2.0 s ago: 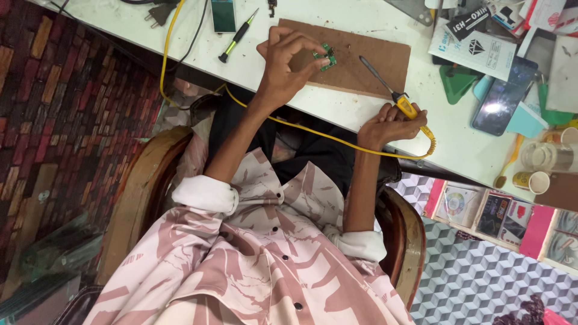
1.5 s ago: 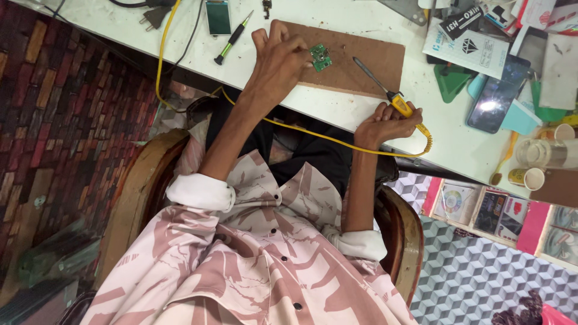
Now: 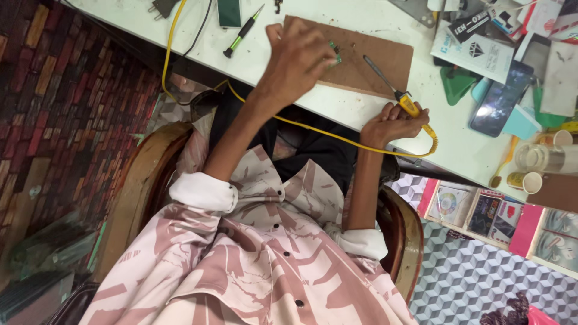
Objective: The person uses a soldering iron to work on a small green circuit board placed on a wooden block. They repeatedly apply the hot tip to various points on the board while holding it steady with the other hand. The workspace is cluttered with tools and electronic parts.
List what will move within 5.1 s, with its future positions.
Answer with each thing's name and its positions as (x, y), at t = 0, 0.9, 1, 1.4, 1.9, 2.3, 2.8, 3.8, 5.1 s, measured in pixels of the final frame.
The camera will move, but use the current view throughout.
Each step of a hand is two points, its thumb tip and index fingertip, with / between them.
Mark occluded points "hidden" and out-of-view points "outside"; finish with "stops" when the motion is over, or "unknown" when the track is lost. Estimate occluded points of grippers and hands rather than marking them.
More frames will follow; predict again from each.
small green circuit board: (334, 53) (330, 63) (336, 56) (332, 54) (330, 54) (330, 59) (330, 59) (336, 61) (342, 62)
left hand: (335, 62)/(332, 60) (328, 59)/(327, 58) (336, 67)/(334, 63) (335, 68)/(332, 62) (336, 69)/(330, 64) (338, 85)/(330, 38) (333, 79)/(331, 48) (330, 78)/(335, 53) (318, 69)/(340, 68)

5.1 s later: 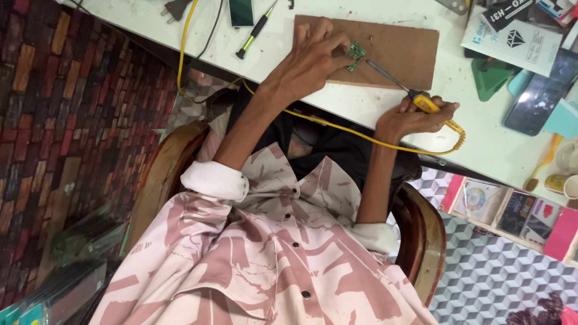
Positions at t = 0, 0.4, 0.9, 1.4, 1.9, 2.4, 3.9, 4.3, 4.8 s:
yellow soldering iron: (419, 99) (421, 102) (421, 101) (423, 99) (423, 102) (426, 102) (432, 104) (438, 80) outside
small green circuit board: (355, 54) (354, 60) (354, 56) (355, 55) (357, 58) (358, 61) (349, 47) stops
left hand: (330, 62)/(353, 61) (334, 66)/(351, 66) (344, 72)/(352, 64) (339, 64)/(353, 63) (345, 70)/(349, 69) (341, 71)/(363, 34) (347, 68)/(343, 36) (344, 66)/(345, 32) (343, 70)/(344, 40)
right hand: (461, 106)/(439, 103) (460, 108)/(438, 108) (459, 105)/(439, 105) (461, 105)/(439, 104) (458, 108)/(440, 107) (463, 110)/(440, 108) (464, 131)/(444, 100) (449, 95)/(447, 79) outside

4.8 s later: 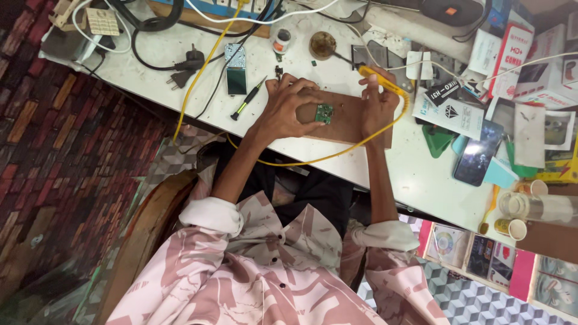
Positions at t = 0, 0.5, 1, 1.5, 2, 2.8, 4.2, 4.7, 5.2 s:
yellow soldering iron: (368, 73) (358, 70) (363, 75) (363, 79) (361, 83) (399, 118) (398, 119) (396, 123) (396, 125)
left hand: (320, 129)/(319, 106) (321, 128)/(320, 107) (322, 130)/(322, 109) (324, 130)/(326, 109) (325, 131)/(325, 109) (324, 126)/(323, 117) stops
right hand: (375, 74)/(373, 65) (355, 75)/(356, 64) (360, 82)/(360, 72) (360, 84)/(360, 72) (360, 89)/(358, 78) (399, 128)/(405, 115) (401, 130)/(403, 118) (404, 136)/(401, 123) (404, 137)/(401, 124)

